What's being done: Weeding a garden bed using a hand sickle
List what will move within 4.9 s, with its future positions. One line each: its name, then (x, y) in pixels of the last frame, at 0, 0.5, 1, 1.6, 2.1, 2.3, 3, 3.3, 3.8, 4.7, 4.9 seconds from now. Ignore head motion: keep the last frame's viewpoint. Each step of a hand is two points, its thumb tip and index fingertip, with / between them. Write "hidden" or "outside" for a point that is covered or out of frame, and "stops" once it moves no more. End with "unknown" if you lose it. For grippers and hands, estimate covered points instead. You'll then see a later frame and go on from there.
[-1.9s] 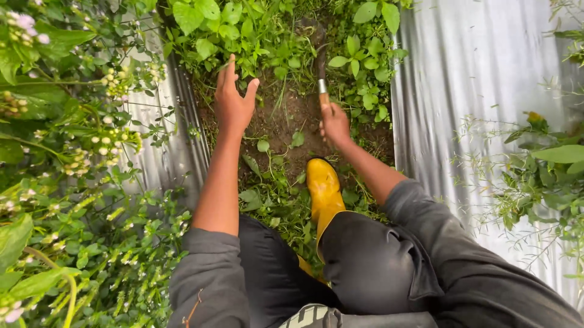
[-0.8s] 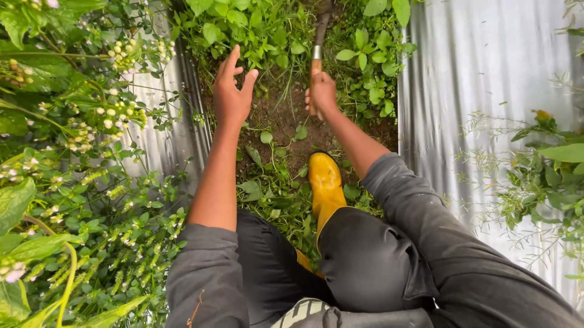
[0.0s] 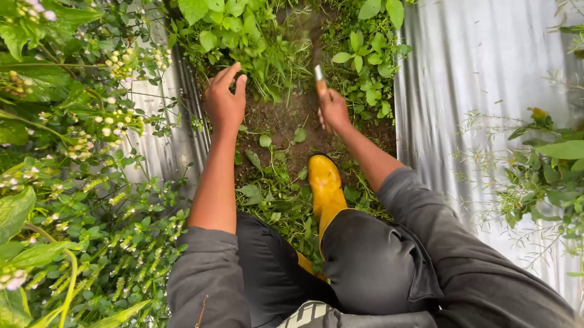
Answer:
hand sickle with wooden handle: (318, 67) (330, 60) (331, 64) (315, 69) (290, 80) (296, 76) (284, 73) (286, 87) (306, 101) (315, 99) (325, 76)
left hand: (242, 77)/(238, 64) (244, 84)/(244, 77) (241, 89)/(245, 81) (240, 99)/(242, 94) (241, 99)/(243, 94) (240, 100)/(241, 95) (237, 99)/(240, 96) (230, 98)/(236, 96) (232, 93)/(233, 90) (236, 92)/(234, 90) (240, 94)/(237, 92)
right hand: (323, 91)/(318, 98) (331, 89)/(324, 95) (332, 92)/(326, 99) (316, 95)/(311, 101) (294, 103)/(294, 111) (307, 100)/(304, 106) (296, 99)/(292, 105) (299, 106)/(295, 112) (322, 121)/(319, 126) (322, 125)/(318, 132) (326, 106)/(320, 113)

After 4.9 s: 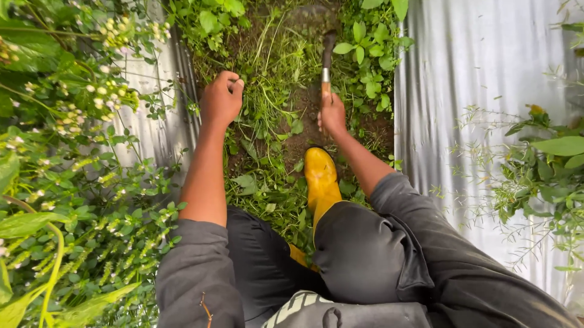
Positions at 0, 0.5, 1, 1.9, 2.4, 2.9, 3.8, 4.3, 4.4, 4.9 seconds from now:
hand sickle with wooden handle: (326, 67) (336, 76) (347, 68) (341, 73) (332, 58) (335, 36) (315, 18) (305, 15) (286, 24) (285, 33)
left hand: (240, 82)/(236, 80) (241, 82)/(234, 77) (244, 83)/(237, 78) (273, 92)/(249, 57) (262, 75)/(251, 59) (245, 76)/(241, 59) (232, 76)/(211, 54) (228, 75)/(201, 53) stops
right hand: (326, 98)/(320, 106) (336, 105)/(330, 113) (349, 98)/(342, 107) (341, 101)/(332, 112) (334, 84)/(329, 94) (334, 59)/(323, 71) (311, 49)/(306, 60) (302, 39)/(296, 49) (290, 49)/(288, 59) (295, 52)/(292, 65)

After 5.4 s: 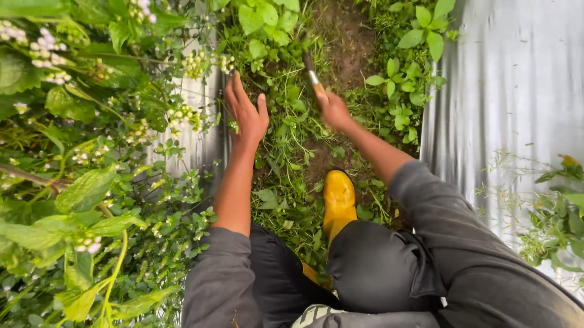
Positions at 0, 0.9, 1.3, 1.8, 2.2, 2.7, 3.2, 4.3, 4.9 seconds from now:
hand sickle with wooden handle: (311, 72) (291, 67) (297, 65) (296, 93) (301, 100) (303, 145) (350, 105) (343, 80) (326, 81)
left hand: (260, 94)/(236, 72) (248, 96)/(226, 75) (239, 104)/(213, 76) (237, 103)/(211, 77) (229, 116)/(215, 84) (227, 118)/(213, 83) (233, 115)/(213, 84) (231, 120)/(211, 83) (223, 118)/(211, 82)
right hand: (318, 93)/(318, 101) (301, 89)/(296, 94) (303, 85)/(293, 100) (306, 114)/(299, 122) (313, 121)/(308, 130) (320, 169)/(321, 170) (356, 131)/(352, 140) (346, 106)/(338, 116) (328, 104)/(322, 115)

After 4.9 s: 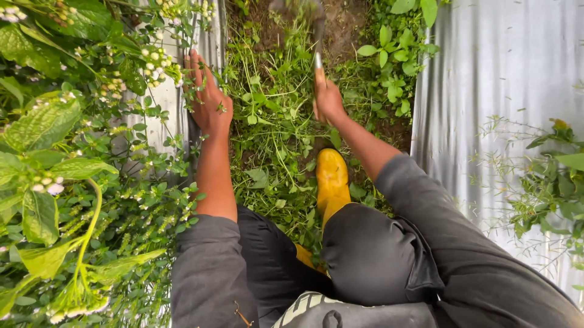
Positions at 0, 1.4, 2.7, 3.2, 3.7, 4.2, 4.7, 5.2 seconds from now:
hand sickle with wooden handle: (318, 55) (337, 86) (421, 106) (412, 116) (396, 151) (391, 161) (396, 82) (396, 75)
left hand: (210, 95)/(196, 55) (217, 93)/(198, 55) (272, 73)/(264, 61) (272, 80)/(263, 67) stops
right hand: (320, 80)/(314, 92) (342, 114)/(335, 120) (399, 137)/(406, 133) (385, 145)/(391, 142) (378, 175)/(383, 174) (379, 185)/(383, 183) (379, 113)/(382, 108) (381, 105)/(384, 98)

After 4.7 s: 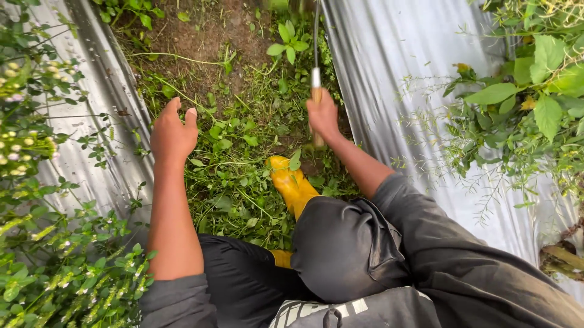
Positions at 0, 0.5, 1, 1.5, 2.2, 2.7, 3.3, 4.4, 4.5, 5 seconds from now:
hand sickle with wooden handle: (316, 70) (314, 64) (305, 28) (292, 11) (299, 73) (307, 60) (314, 79) (311, 79) (310, 60) outside
left hand: (191, 110)/(177, 99) (188, 109)/(175, 99) (185, 108)/(173, 99) (186, 108)/(173, 99) (181, 105)/(172, 98) (179, 108)/(168, 100) (183, 112)/(171, 102) (182, 117)/(169, 107) (181, 117)/(168, 108) (172, 115)/(147, 102)
right hand: (310, 104)/(312, 98) (309, 96)/(311, 89) (297, 55)/(299, 54) (289, 36)/(291, 34) (295, 101)/(298, 96) (303, 92)/(304, 87) (308, 109)/(308, 103) (303, 105)/(306, 108) (299, 83)/(304, 90) (284, 20)/(286, 25)

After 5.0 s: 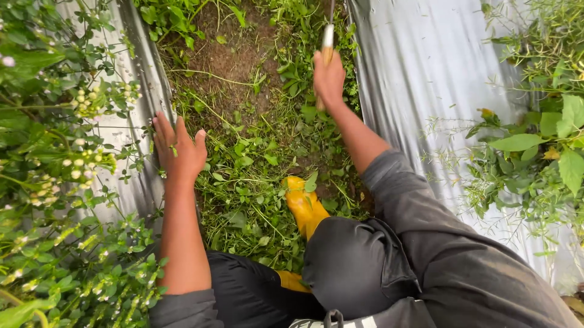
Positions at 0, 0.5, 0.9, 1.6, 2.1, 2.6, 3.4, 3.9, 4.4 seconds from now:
hand sickle with wooden handle: (328, 35) (317, 29) (296, 50) (300, 28) (312, 47) (319, 61) (344, 157) (330, 66) (283, 48)
left hand: (202, 132)/(180, 117) (192, 134)/(155, 112) (190, 132)/(156, 112) (187, 135)/(156, 113) (188, 141)/(156, 116) (187, 140)/(156, 118) (190, 132)/(162, 115) (188, 132)/(156, 111) (188, 128)/(155, 110)
right hand: (317, 52)/(317, 57) (308, 44)/(308, 52) (299, 60)/(288, 77) (302, 39)/(295, 61) (315, 58)/(308, 79) (313, 85)/(317, 95) (342, 184)/(352, 180) (336, 87)/(331, 99) (287, 61)/(286, 65)

